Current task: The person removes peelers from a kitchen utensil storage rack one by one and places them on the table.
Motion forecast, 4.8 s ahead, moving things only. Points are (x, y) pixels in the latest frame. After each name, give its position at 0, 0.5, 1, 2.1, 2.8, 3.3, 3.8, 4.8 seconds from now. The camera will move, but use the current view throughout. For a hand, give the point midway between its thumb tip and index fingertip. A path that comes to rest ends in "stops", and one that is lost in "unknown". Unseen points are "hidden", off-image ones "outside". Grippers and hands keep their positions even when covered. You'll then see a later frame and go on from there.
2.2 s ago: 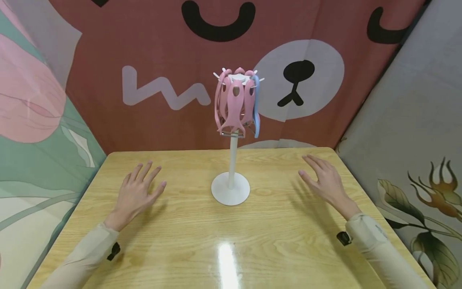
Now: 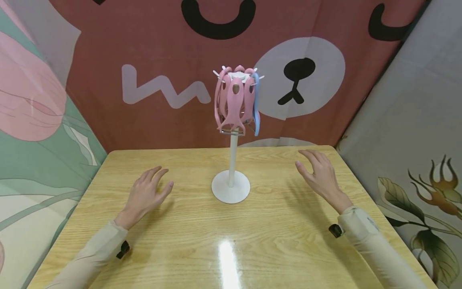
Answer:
left hand: (171, 177) (171, 177) (172, 177) (176, 177) (179, 176) (180, 176) (182, 176) (187, 177)
right hand: (300, 157) (298, 155) (297, 153) (295, 150) (290, 148) (288, 144) (289, 138) (288, 129)

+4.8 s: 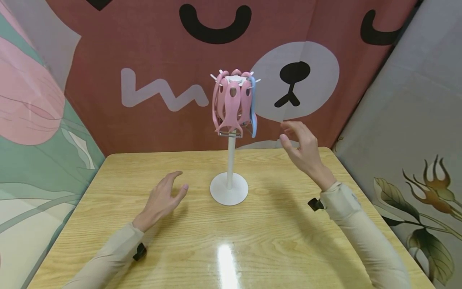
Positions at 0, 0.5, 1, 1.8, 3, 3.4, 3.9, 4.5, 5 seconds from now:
right hand: (284, 131) (283, 127) (280, 125) (274, 122) (266, 118) (264, 116) (263, 111) (261, 107) (259, 104)

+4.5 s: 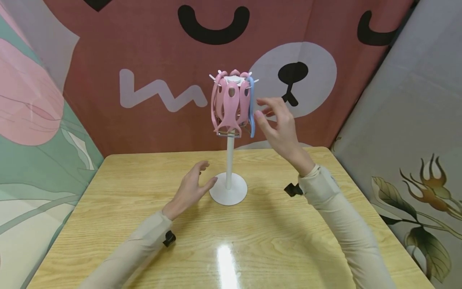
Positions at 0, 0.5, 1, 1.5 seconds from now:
left hand: (214, 170) (220, 167) (224, 166) (228, 163)

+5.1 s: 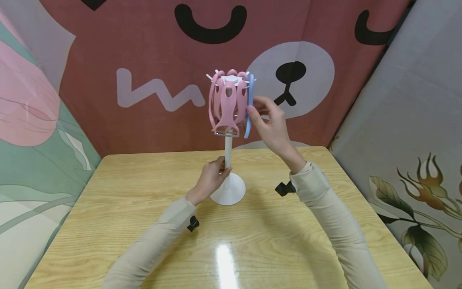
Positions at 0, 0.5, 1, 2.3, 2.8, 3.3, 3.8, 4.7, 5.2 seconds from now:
blue peeler: (250, 105) (252, 106) (255, 105) (258, 112) (261, 112) (262, 114) (265, 118) (265, 123) (267, 129)
right hand: (252, 106) (254, 105) (256, 105) (259, 111) (262, 112) (264, 113) (267, 116) (267, 118) (268, 123)

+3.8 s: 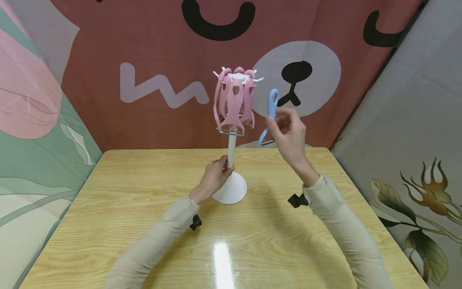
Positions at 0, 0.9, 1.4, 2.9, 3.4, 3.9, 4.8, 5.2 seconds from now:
blue peeler: (271, 117) (270, 123) (272, 129) (269, 148) (268, 152) (267, 156) (265, 162) (265, 167)
right hand: (274, 116) (272, 118) (273, 122) (271, 141) (269, 146) (268, 150) (266, 157) (266, 162)

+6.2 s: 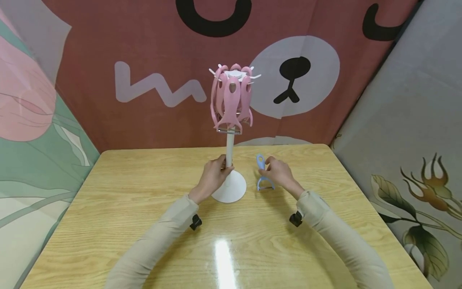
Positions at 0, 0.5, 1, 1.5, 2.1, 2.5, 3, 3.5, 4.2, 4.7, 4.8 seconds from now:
blue peeler: (263, 173) (263, 175) (262, 179) (262, 182) stops
right hand: (265, 168) (265, 172) (264, 174) (264, 176) (262, 178) (262, 179) (261, 179) (262, 178) (264, 173) stops

